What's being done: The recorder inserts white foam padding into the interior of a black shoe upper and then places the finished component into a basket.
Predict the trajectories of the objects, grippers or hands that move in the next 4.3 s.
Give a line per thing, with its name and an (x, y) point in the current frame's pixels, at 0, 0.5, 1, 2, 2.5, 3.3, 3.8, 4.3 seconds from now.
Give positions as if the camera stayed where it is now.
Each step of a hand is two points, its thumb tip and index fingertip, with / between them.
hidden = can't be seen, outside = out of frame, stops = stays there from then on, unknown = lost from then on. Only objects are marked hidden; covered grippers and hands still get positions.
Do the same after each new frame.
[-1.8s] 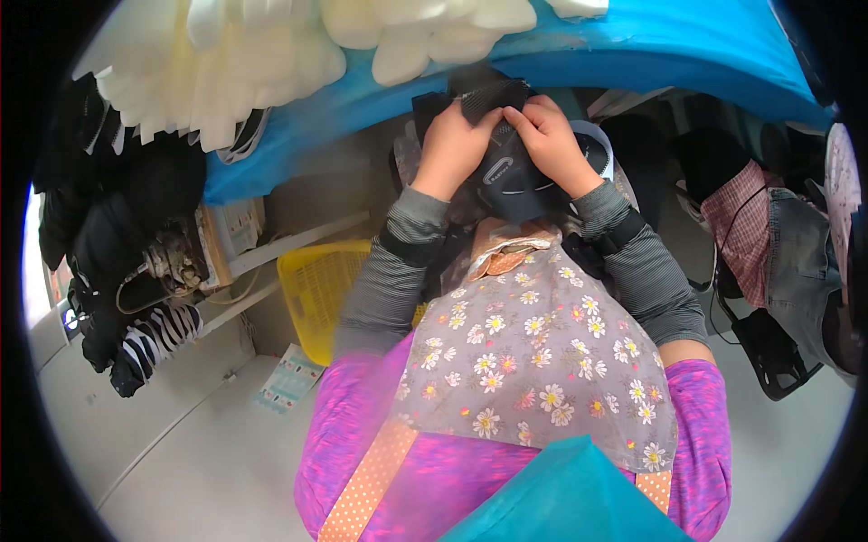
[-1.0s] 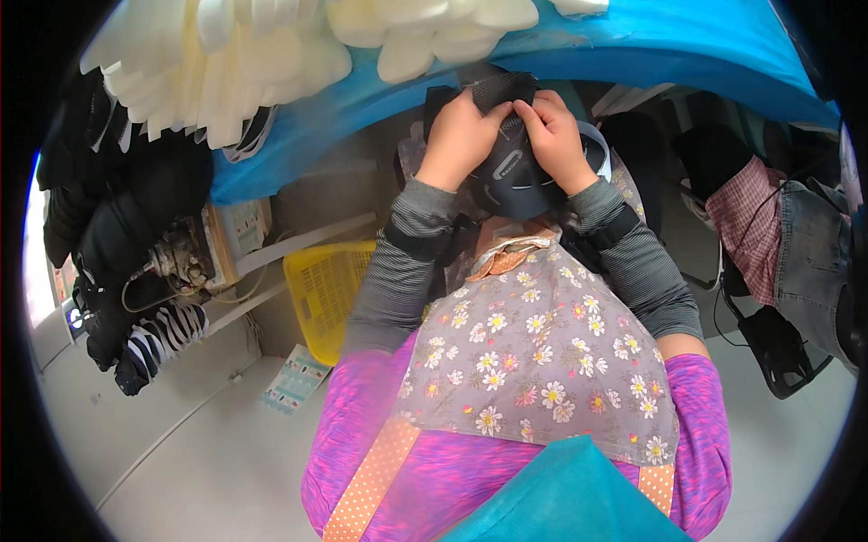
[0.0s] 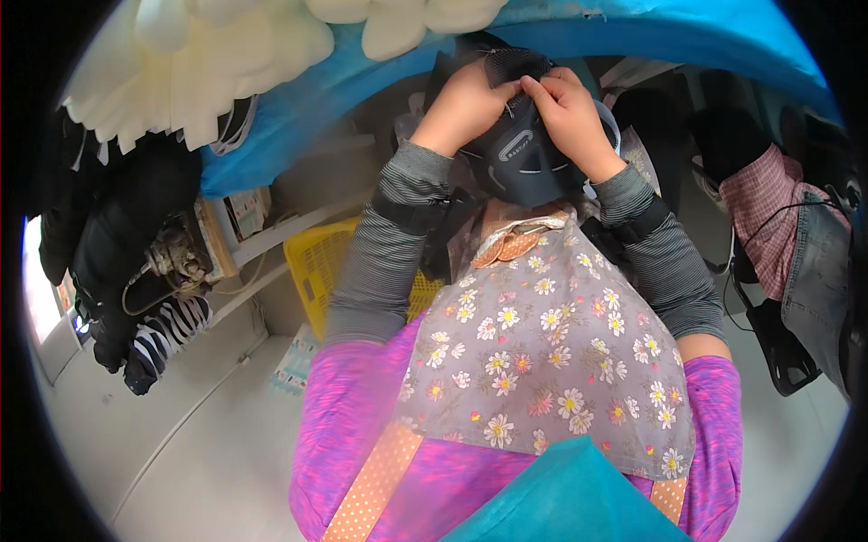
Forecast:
left hand: (520, 85)/(518, 70) (511, 83)/(490, 74) (518, 82)/(510, 67) (508, 90)/(506, 77) (514, 82)/(508, 65) (472, 82)/(482, 80) (456, 117)/(443, 136) (413, 106)/(423, 100)
right hand: (522, 86)/(533, 96) (519, 89)/(530, 97) (521, 86)/(528, 91) (510, 93)/(527, 99) (527, 85)/(530, 90) (612, 123)/(621, 118) (559, 153)/(532, 138) (586, 135)/(551, 128)

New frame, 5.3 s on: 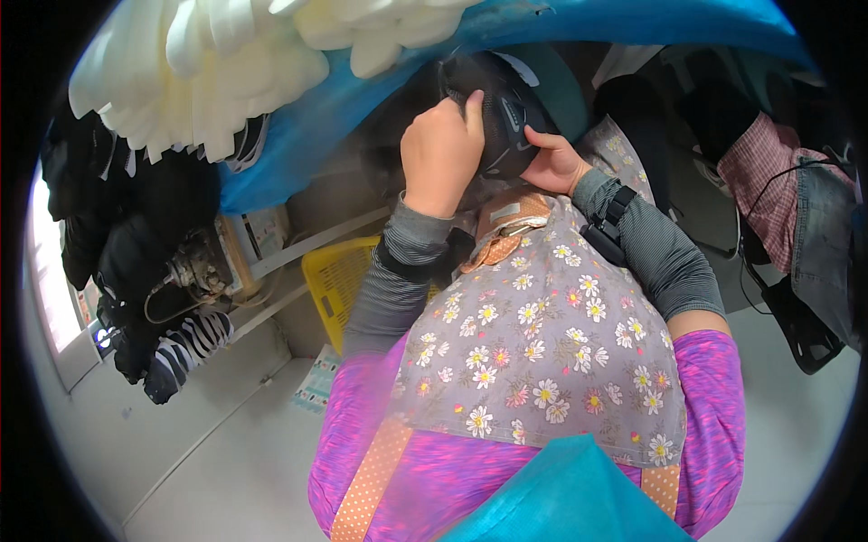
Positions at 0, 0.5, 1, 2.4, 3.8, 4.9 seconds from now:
left hand: (482, 98)/(458, 125) (483, 57)/(457, 81) (490, 70)/(469, 85) (493, 72)/(471, 88) (473, 68)/(459, 80) (452, 65)/(435, 72)
right hand: (526, 122)/(495, 122) (538, 142)/(518, 132) (534, 136)/(510, 132) (538, 133)/(512, 128) (529, 122)/(506, 125) (517, 138)/(504, 125)

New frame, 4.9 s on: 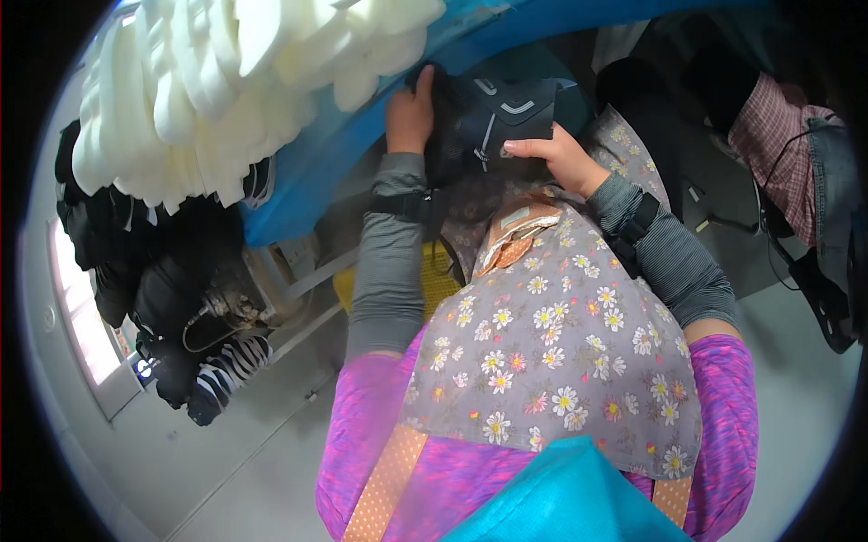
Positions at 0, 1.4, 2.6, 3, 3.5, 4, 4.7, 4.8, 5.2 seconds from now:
black shoe upper: (481, 125) (508, 125) (509, 116) (500, 123) (501, 119) (500, 123) (494, 120) (495, 124) (503, 120)
left hand: (443, 79)/(430, 87) (465, 82)/(461, 88) (468, 74)/(466, 73) (454, 88)/(455, 86) (452, 76)/(453, 79) (455, 85)/(456, 83) (447, 80)/(447, 82) (452, 84)/(453, 81) (456, 84)/(458, 76)
right hand: (515, 147)/(501, 135) (535, 135)/(516, 136) (531, 132)/(512, 129) (527, 131)/(510, 129) (523, 127)/(506, 128) (526, 134)/(506, 134) (522, 129)/(504, 128) (523, 135)/(504, 134) (529, 131)/(510, 133)

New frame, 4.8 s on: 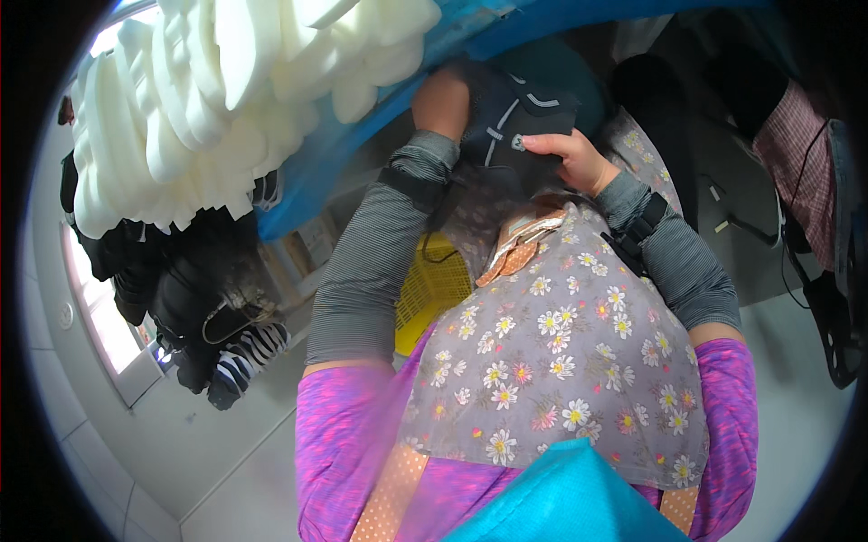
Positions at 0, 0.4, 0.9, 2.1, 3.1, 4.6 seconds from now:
black shoe upper: (505, 125) (513, 120) (509, 118) (483, 119) (476, 140) (515, 119)
left hand: (460, 81)/(461, 77) (464, 81)/(466, 72) (461, 79)/(459, 77) (413, 146)/(427, 138) (437, 152)/(413, 148) (466, 65)/(455, 74)
right hand: (533, 139)/(513, 138) (538, 136)/(519, 137) (534, 127)/(516, 128) (535, 133)/(525, 124) (533, 146)/(516, 126) (568, 106)/(527, 110)

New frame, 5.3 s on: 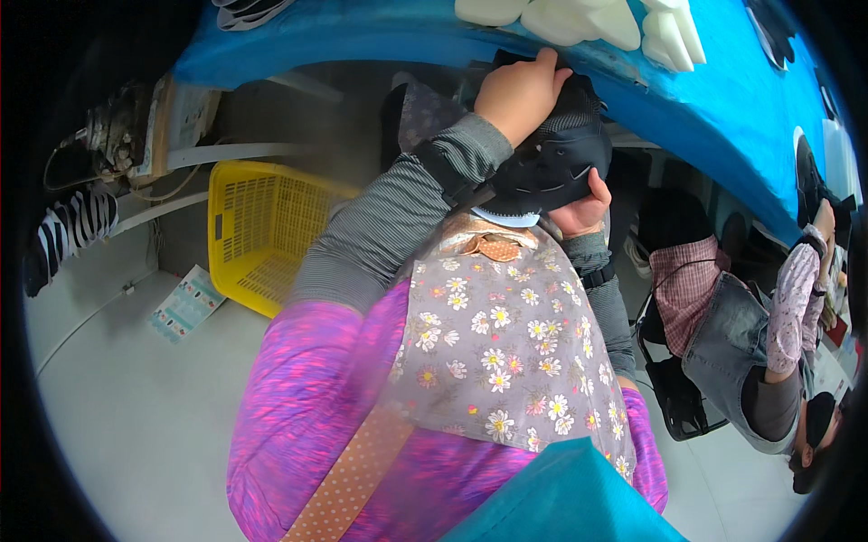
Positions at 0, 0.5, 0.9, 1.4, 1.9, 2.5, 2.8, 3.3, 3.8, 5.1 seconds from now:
left hand: (569, 74)/(545, 65) (553, 77)/(532, 69) (551, 76)/(532, 71) (555, 78)/(533, 76) (555, 80)/(538, 76) (545, 76)/(528, 61) (546, 74)/(528, 62) (554, 71)/(532, 62) (556, 81)/(539, 76) (580, 71)/(554, 63)

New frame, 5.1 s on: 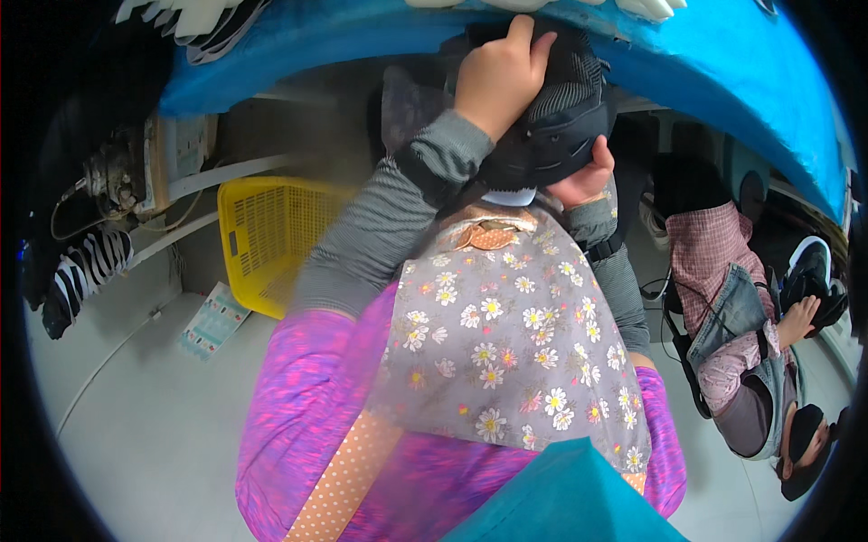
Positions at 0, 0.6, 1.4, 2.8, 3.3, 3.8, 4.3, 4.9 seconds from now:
black shoe upper: (549, 115) (535, 122) (536, 126) (538, 121) (562, 120) (558, 115) (573, 123) (581, 119)
left hand: (554, 43)/(527, 38) (525, 54)/(508, 53) (522, 54)/(504, 49) (522, 43)/(496, 46) outside outside outside outside
right hand: (606, 141)/(550, 111) (579, 136)/(537, 116) (580, 135)/(543, 116) (608, 136)/(555, 112) (649, 166)/(581, 97) (638, 156)/(590, 74) (627, 158)/(591, 77) (616, 158)/(595, 77)

